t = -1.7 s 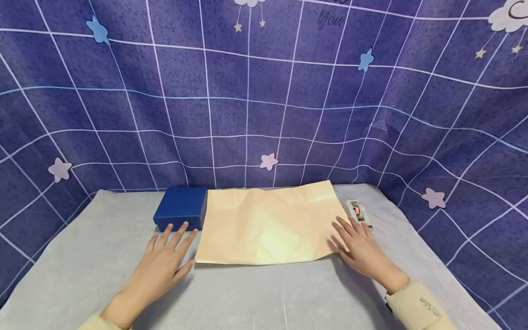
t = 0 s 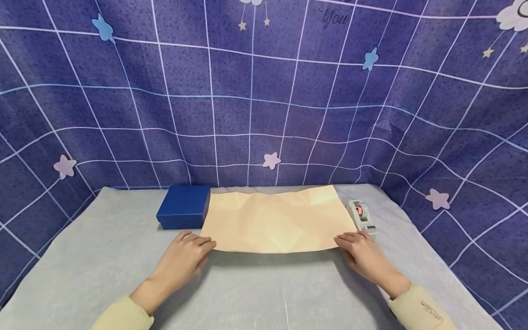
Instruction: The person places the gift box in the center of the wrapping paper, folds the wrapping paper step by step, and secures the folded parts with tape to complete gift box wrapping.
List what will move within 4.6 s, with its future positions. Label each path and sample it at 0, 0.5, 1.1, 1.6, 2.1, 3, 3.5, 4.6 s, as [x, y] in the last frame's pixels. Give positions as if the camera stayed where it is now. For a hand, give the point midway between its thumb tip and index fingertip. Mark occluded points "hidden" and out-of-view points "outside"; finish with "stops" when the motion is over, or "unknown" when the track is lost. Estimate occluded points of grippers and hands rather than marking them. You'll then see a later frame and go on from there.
peach and pale green wrapping paper: [276, 221] [276, 231] [279, 250] [279, 255] stops
left hand: [206, 250] [202, 259] [201, 286] [200, 297] [205, 301] [192, 243] [163, 219] [156, 219]
right hand: [334, 244] [335, 254] [335, 277] [336, 289] [329, 275] [277, 227] [240, 219] [200, 214]

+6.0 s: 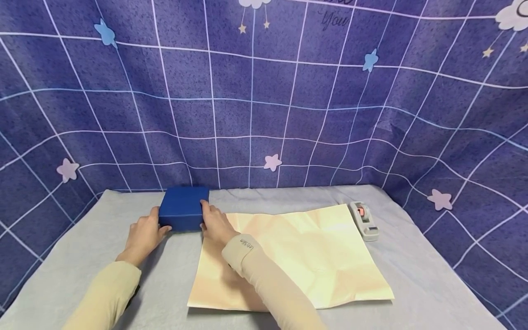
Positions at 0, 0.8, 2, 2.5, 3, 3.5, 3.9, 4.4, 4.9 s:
peach and pale green wrapping paper: [282, 258] [282, 258] [282, 258] [282, 258] [282, 258] [282, 258] [283, 264] [278, 262] [256, 260]
blue gift box: [184, 209] [196, 199] [266, 224] [283, 234] [288, 241] [289, 242] [288, 242] [281, 241] [259, 238]
left hand: [158, 218] [172, 212] [239, 237] [253, 246] [256, 254] [256, 255] [257, 269] [249, 268] unknown
right hand: [196, 212] [209, 203] [280, 232] [295, 243] [300, 251] [304, 250] [308, 260] [301, 259] [280, 256]

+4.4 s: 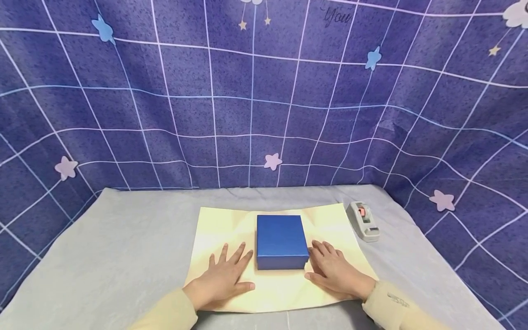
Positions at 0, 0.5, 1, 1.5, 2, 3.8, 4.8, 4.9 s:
peach and pale green wrapping paper: [277, 263] [255, 260] [244, 257] [243, 257] [244, 257] hidden hidden hidden
blue gift box: [281, 241] [259, 238] [246, 235] stops
right hand: [301, 260] [280, 257] [267, 253] stops

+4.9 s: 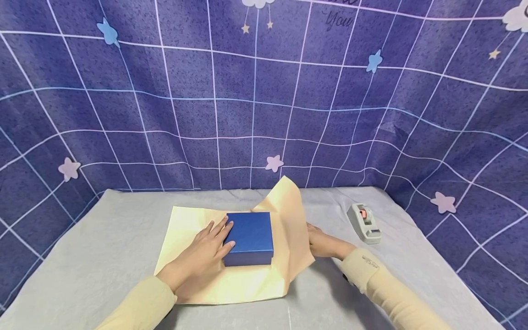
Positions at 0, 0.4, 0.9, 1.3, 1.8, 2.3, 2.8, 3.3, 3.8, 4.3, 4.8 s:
blue gift box: [248, 238] [245, 238] [242, 238] [232, 238] [231, 238] [231, 239] [231, 238] [230, 238] [231, 239] [230, 239] hidden

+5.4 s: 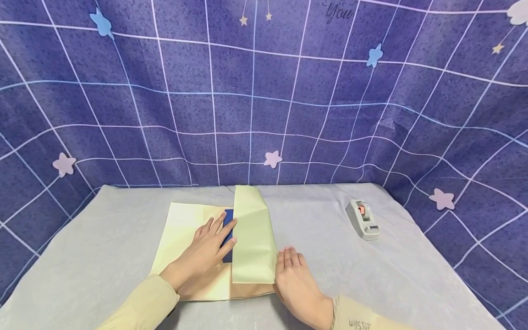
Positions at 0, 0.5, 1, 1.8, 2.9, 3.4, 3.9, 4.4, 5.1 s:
right hand: [273, 266] [274, 272] [268, 257] [262, 207] [253, 195] [256, 190] [257, 189] [261, 190] [262, 190]

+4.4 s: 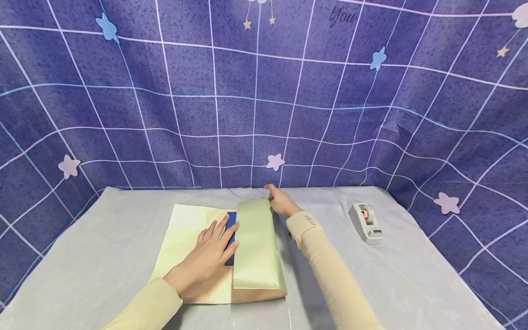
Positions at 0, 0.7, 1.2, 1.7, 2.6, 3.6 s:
right hand: [263, 193] [265, 193] [264, 199] [262, 205] [254, 233] [253, 234]

